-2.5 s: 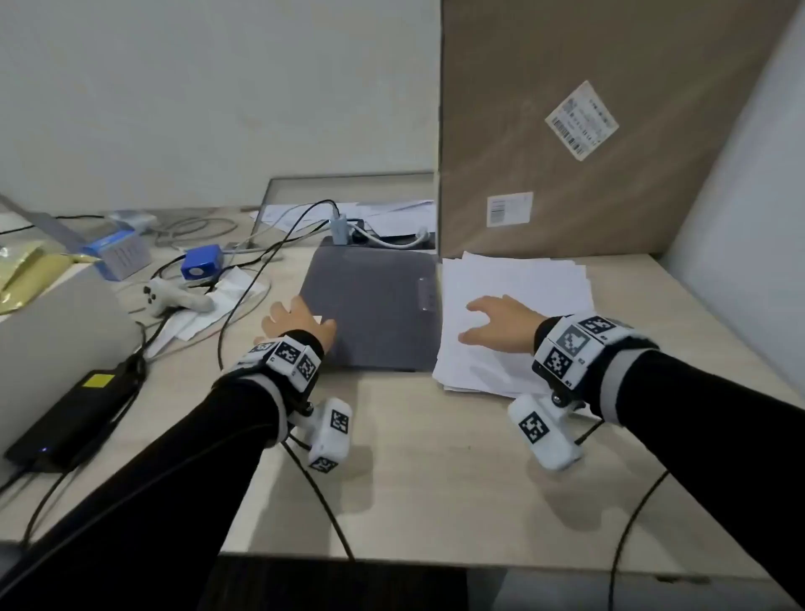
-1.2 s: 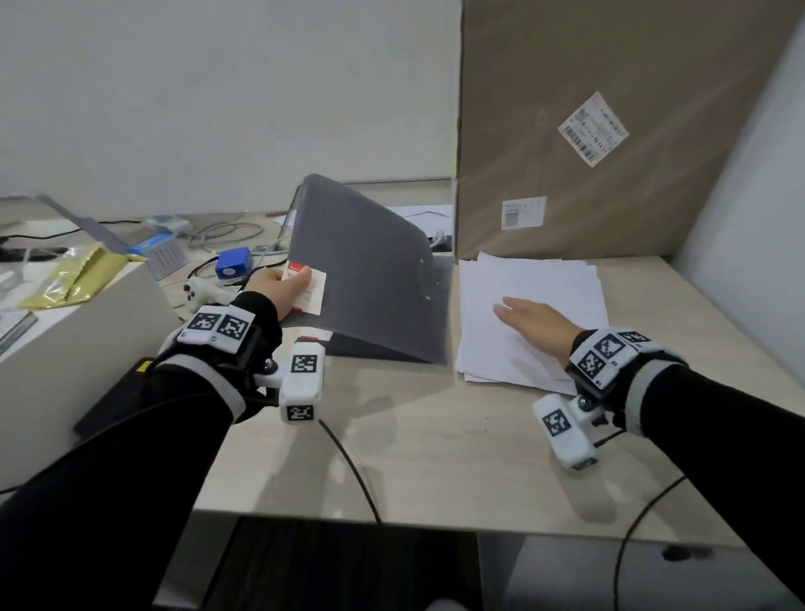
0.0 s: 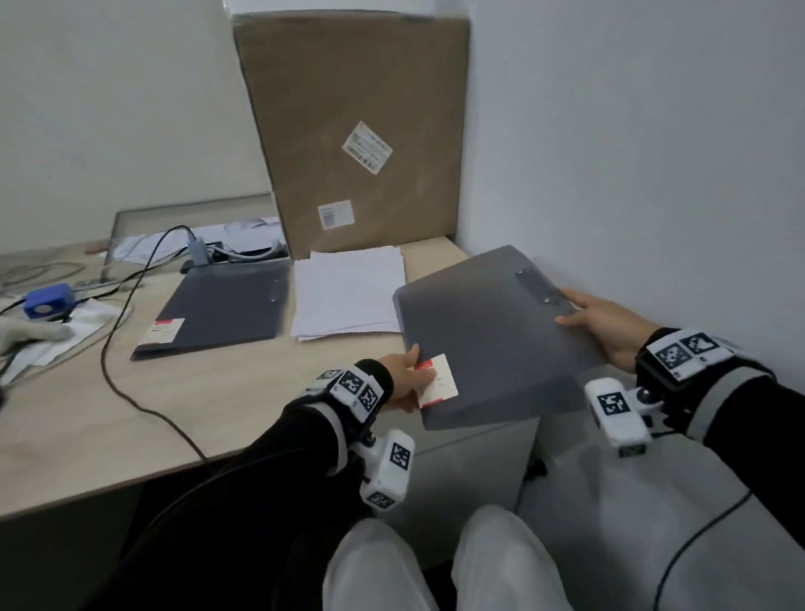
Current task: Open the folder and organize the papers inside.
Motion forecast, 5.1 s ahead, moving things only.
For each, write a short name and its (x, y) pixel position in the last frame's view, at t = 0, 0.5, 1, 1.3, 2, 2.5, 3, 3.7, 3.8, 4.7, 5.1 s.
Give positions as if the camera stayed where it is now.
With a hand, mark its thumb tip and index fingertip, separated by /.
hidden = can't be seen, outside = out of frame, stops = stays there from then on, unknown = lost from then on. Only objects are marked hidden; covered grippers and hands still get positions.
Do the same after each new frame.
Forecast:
gray translucent clip folder: (493, 338) (456, 326) (392, 365) (415, 373) (435, 390) (435, 398) (436, 397) (440, 408) (440, 409) (430, 446) (426, 441)
left hand: (436, 369)/(416, 348) (381, 221)/(406, 251) (269, 361)/(280, 357) (246, 407)/(238, 393) (277, 425)/(269, 378) (283, 443)/(279, 398) (292, 433)/(280, 384) (269, 382)/(262, 386) (269, 376)/(262, 377) (411, 392)/(401, 356) (412, 394)/(402, 355)
right hand: (559, 323)/(538, 294) (428, 244)/(404, 224) (358, 363)/(363, 331) (375, 392)/(388, 344) (411, 410)/(407, 354) (382, 427)/(375, 365) (381, 428)/(375, 365) (367, 447)/(362, 379) (360, 438)/(359, 379) (444, 391)/(436, 350) (426, 364)/(429, 327)

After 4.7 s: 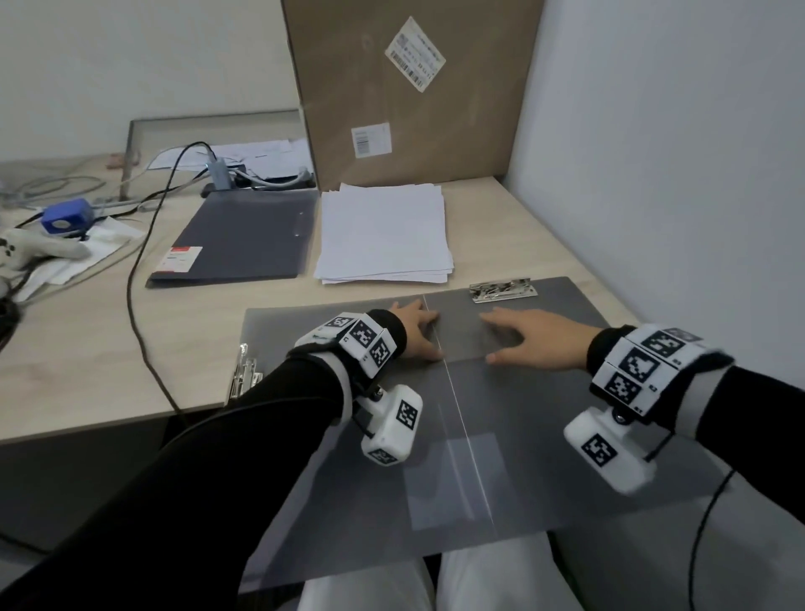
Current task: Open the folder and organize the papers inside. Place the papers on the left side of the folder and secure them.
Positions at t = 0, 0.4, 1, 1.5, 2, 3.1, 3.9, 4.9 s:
gray translucent clip folder: (455, 409) (451, 403) (453, 406) (451, 405) (453, 404) (452, 385) (446, 390) (446, 390)
stack of white paper: (384, 231) (384, 231) (384, 231) (384, 231) (384, 231) (384, 231) (388, 225) (387, 174)
left hand: (443, 354)/(434, 311) (444, 356)/(436, 311) (443, 354)/(437, 309) (442, 354)/(436, 309) (443, 353)/(436, 310) (427, 301)/(425, 287) (353, 236)/(335, 234) (317, 240)/(316, 225)
right hand: (483, 358)/(476, 310) (463, 324)/(469, 281) (463, 323)/(468, 280) (461, 322)/(466, 285) (519, 254)/(515, 259) (497, 251)/(489, 238) (421, 242)/(448, 233) (452, 181)/(444, 174)

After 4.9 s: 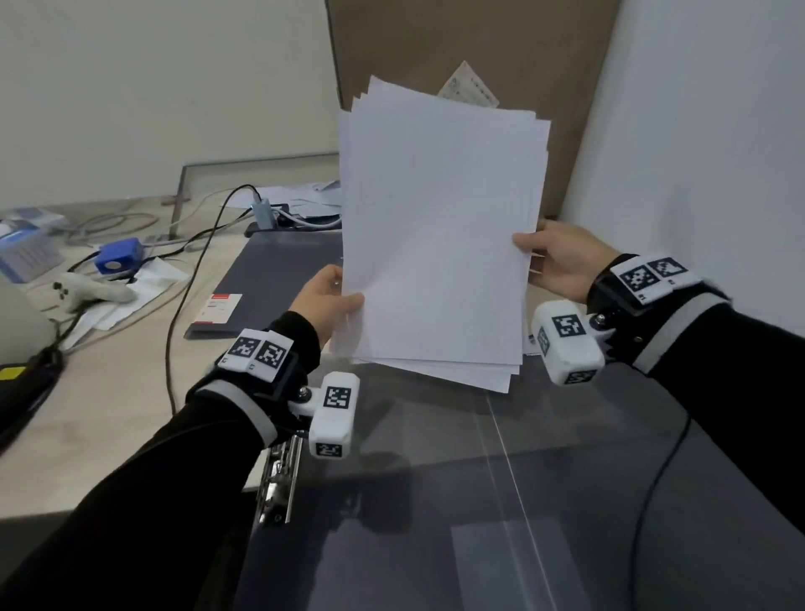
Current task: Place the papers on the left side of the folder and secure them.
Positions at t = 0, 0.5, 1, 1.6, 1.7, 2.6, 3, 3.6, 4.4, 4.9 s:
gray translucent clip folder: (503, 485) (503, 485) (503, 485) (503, 485) (503, 485) (503, 485) (504, 487) (509, 418) (497, 425) (498, 424)
stack of white paper: (440, 237) (435, 242) (429, 238) (441, 259) (444, 249) (418, 267) (423, 367) (390, 439) (381, 460) (379, 465)
left hand: (359, 302)/(360, 288) (377, 266)/(358, 261) (382, 245)/(356, 234) (393, 273)/(386, 273) (392, 266)/(388, 266) (384, 303)/(378, 307) (290, 374)/(297, 366) (272, 456)/(295, 448) (272, 465)/(298, 424) (293, 476)/(305, 427)
right hand: (511, 240)/(501, 231) (494, 269)/(495, 251) (490, 257)/(502, 245) (478, 265)/(487, 257) (484, 258)/(499, 245) (478, 307)/(479, 304) (484, 405)/(499, 399) (456, 487)/(466, 473) (445, 503)/(457, 481) (433, 513)/(446, 491)

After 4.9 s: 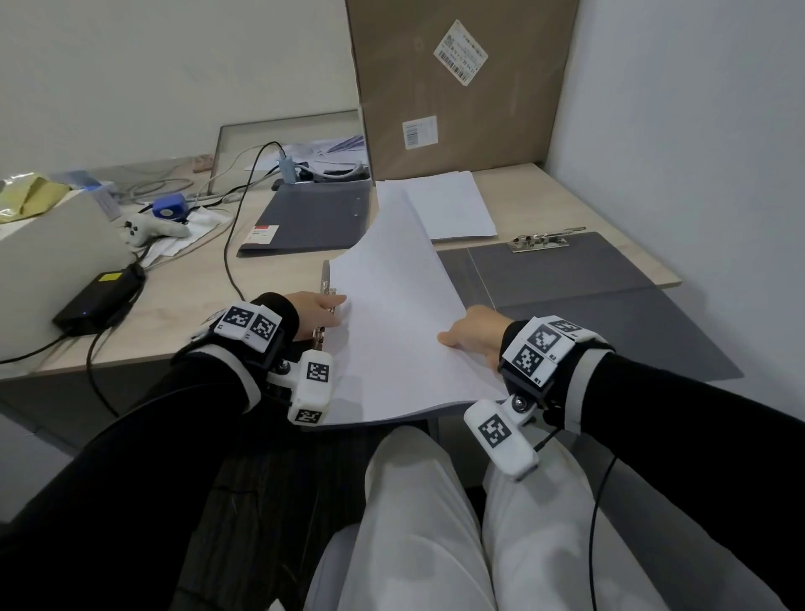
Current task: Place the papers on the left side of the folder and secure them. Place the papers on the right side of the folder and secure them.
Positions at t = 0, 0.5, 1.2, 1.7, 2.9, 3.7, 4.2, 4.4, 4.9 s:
gray translucent clip folder: (491, 302) (491, 316) (489, 318) (488, 315) (491, 322) stops
stack of white paper: (400, 317) (399, 328) (404, 334) (401, 334) (399, 334) (408, 317) stops
left hand: (337, 324)/(343, 299) (349, 334)/(347, 305) (351, 334)/(348, 304) (334, 294)/(323, 273) (324, 353)/(308, 295) (366, 239)/(359, 232) (395, 221)/(380, 218) (396, 217)/(382, 216) (398, 209)/(390, 213)
right hand: (440, 337)/(450, 334) (428, 337)/(445, 333) (386, 341)/(401, 280) (386, 352)/(400, 283) (387, 352)/(399, 284) (477, 214)/(479, 209) (462, 219)/(480, 218) (459, 215)/(473, 222) (463, 215)/(474, 229)

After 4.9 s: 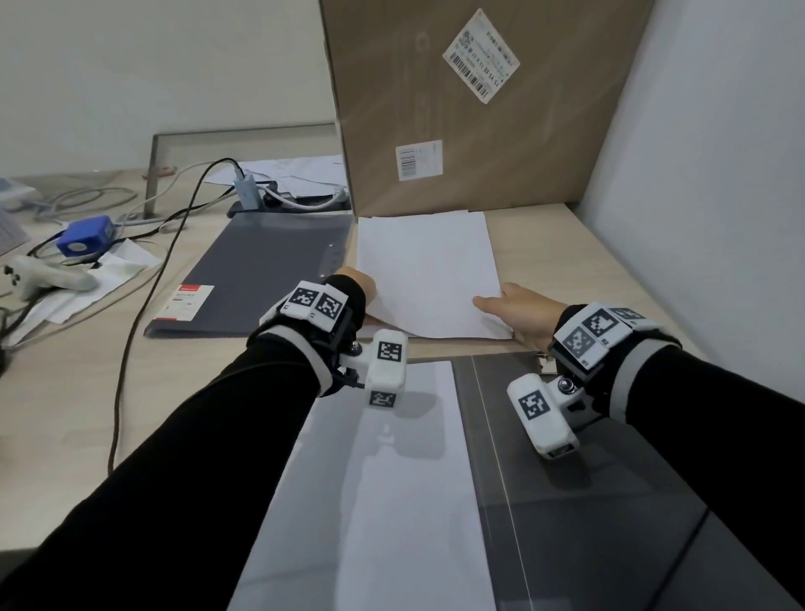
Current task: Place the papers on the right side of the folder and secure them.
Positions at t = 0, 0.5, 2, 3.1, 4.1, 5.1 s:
gray translucent clip folder: (491, 485) (491, 485) (491, 485) (491, 485) (477, 508) (466, 519)
stack of white paper: (430, 275) (447, 236) (377, 275) (664, 512) (629, 513) (618, 534)
left hand: (375, 285)/(366, 283) (337, 316)/(347, 292) (311, 293)/(307, 282) (544, 507)/(521, 468) (474, 479)/(467, 429) (521, 492)/(475, 419)
right hand: (468, 297)/(482, 302) (516, 240)/(495, 231) (426, 351)/(425, 322) (770, 543)/(749, 520) (755, 555)/(731, 541) (743, 525)/(744, 498)

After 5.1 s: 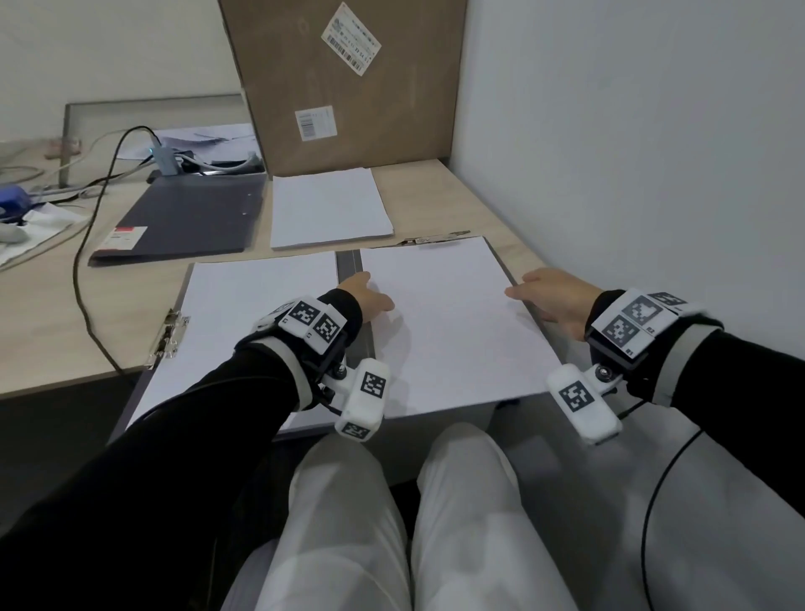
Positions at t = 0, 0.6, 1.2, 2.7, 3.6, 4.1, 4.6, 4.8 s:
stack of white paper: (450, 321) (458, 325) (458, 321) (455, 340) (453, 337) (454, 327) (456, 317) (457, 311)
left hand: (389, 302)/(363, 275) (455, 423)/(440, 327) (466, 376)/(434, 308) (408, 213)/(407, 222) (384, 245)/(388, 234) (380, 266)/(393, 251) (400, 350)/(401, 314) (402, 351)/(403, 311)
right hand: (506, 293)/(517, 291) (549, 299)/(534, 321) (531, 294)/(519, 308) (445, 267)/(472, 241) (449, 260)/(474, 241) (496, 247)/(497, 242) (514, 314)/(512, 324) (519, 318)/(514, 296)

